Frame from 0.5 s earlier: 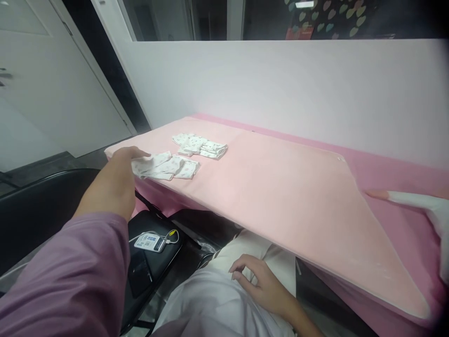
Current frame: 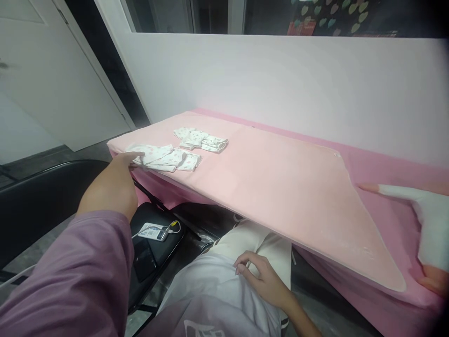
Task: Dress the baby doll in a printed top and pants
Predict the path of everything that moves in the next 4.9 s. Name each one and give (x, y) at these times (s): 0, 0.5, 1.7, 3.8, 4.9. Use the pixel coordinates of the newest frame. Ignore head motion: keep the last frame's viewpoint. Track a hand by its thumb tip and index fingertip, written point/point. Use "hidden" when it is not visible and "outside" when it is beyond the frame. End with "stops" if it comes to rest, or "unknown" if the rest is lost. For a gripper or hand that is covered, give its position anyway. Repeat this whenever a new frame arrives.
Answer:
white baby top with pink print: hidden hidden (270, 300) (275, 180) (283, 180)
right hand: (238, 266)/(235, 271) (238, 264)/(235, 269) (283, 297)/(276, 269) (336, 180)/(340, 180) (339, 206)/(346, 203)

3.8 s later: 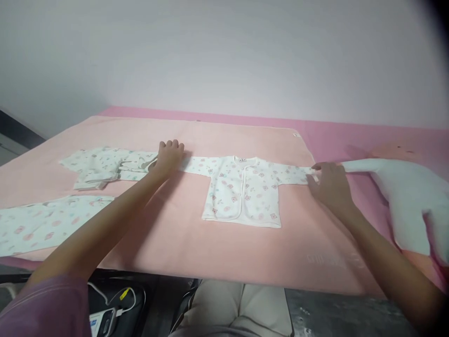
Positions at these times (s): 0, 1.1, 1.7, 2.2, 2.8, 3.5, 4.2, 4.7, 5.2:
white baby top with pink print: (243, 190) (252, 190) (249, 189) (247, 191) (250, 192) (246, 191) (245, 192) (240, 191) (241, 192)
right hand: (308, 176)/(311, 174) (321, 215)/(325, 206) (292, 192)/(304, 197) (275, 217)/(273, 216) (299, 205)/(310, 205) (267, 213)/(275, 207) (257, 216)/(261, 214) (263, 228)/(255, 215) (256, 240)/(254, 220)

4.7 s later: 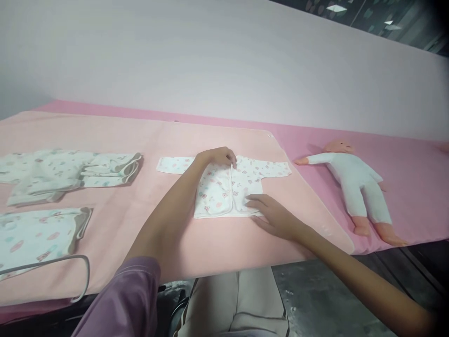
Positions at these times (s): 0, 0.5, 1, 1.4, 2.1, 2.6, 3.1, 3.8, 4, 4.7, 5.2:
right hand: (254, 218)/(246, 207) (250, 228)/(246, 212) (255, 196)/(264, 203) (276, 195)/(275, 181) (243, 201)/(243, 200) (229, 205)/(238, 207) (198, 205)/(192, 201) (196, 218)/(182, 207) (196, 218)/(183, 208) (198, 221)/(184, 207) (197, 234)/(176, 219)

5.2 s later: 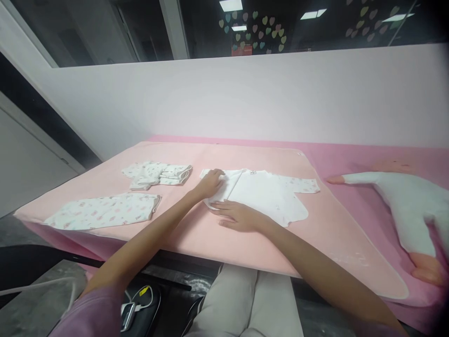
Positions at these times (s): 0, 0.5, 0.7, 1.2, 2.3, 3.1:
left hand: (223, 181)/(226, 177) (240, 171)/(243, 167) (241, 167)/(243, 168) (240, 172)/(242, 173) (242, 178)/(243, 174) (245, 170)/(241, 171)
right hand: (219, 224)/(207, 210) (218, 226)/(207, 209) (218, 224)/(208, 211) (240, 185)/(236, 176) (257, 190)/(258, 180) (258, 190)/(258, 180)

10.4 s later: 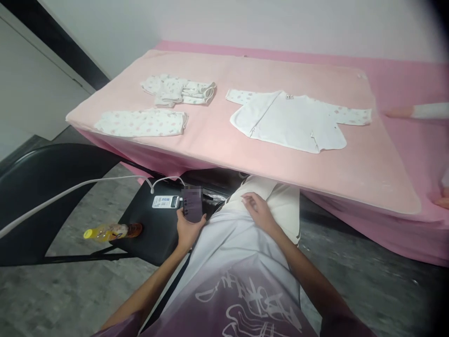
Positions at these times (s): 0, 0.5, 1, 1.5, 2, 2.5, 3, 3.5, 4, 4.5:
black smartphone: (192, 204) (225, 195) (227, 195) (228, 196) (230, 196) (230, 195) (230, 196) (230, 195) (226, 194) (225, 194)
left hand: (206, 215)/(188, 209) (235, 209)/(221, 198) (237, 210)/(222, 199) (237, 211)/(222, 199) (238, 211)/(224, 200) (239, 211)/(224, 200) (239, 211)/(224, 200) (239, 211)/(224, 199) (238, 209)/(221, 193) (239, 212)/(216, 187)
right hand: (244, 200)/(242, 198) (231, 191)/(232, 194) (236, 187)/(238, 195) (234, 184)/(232, 182) (227, 180)/(229, 179) (230, 176)/(229, 179) (233, 176)/(229, 179) (231, 176)/(232, 179) (229, 213)/(228, 199) (230, 214)/(228, 190)

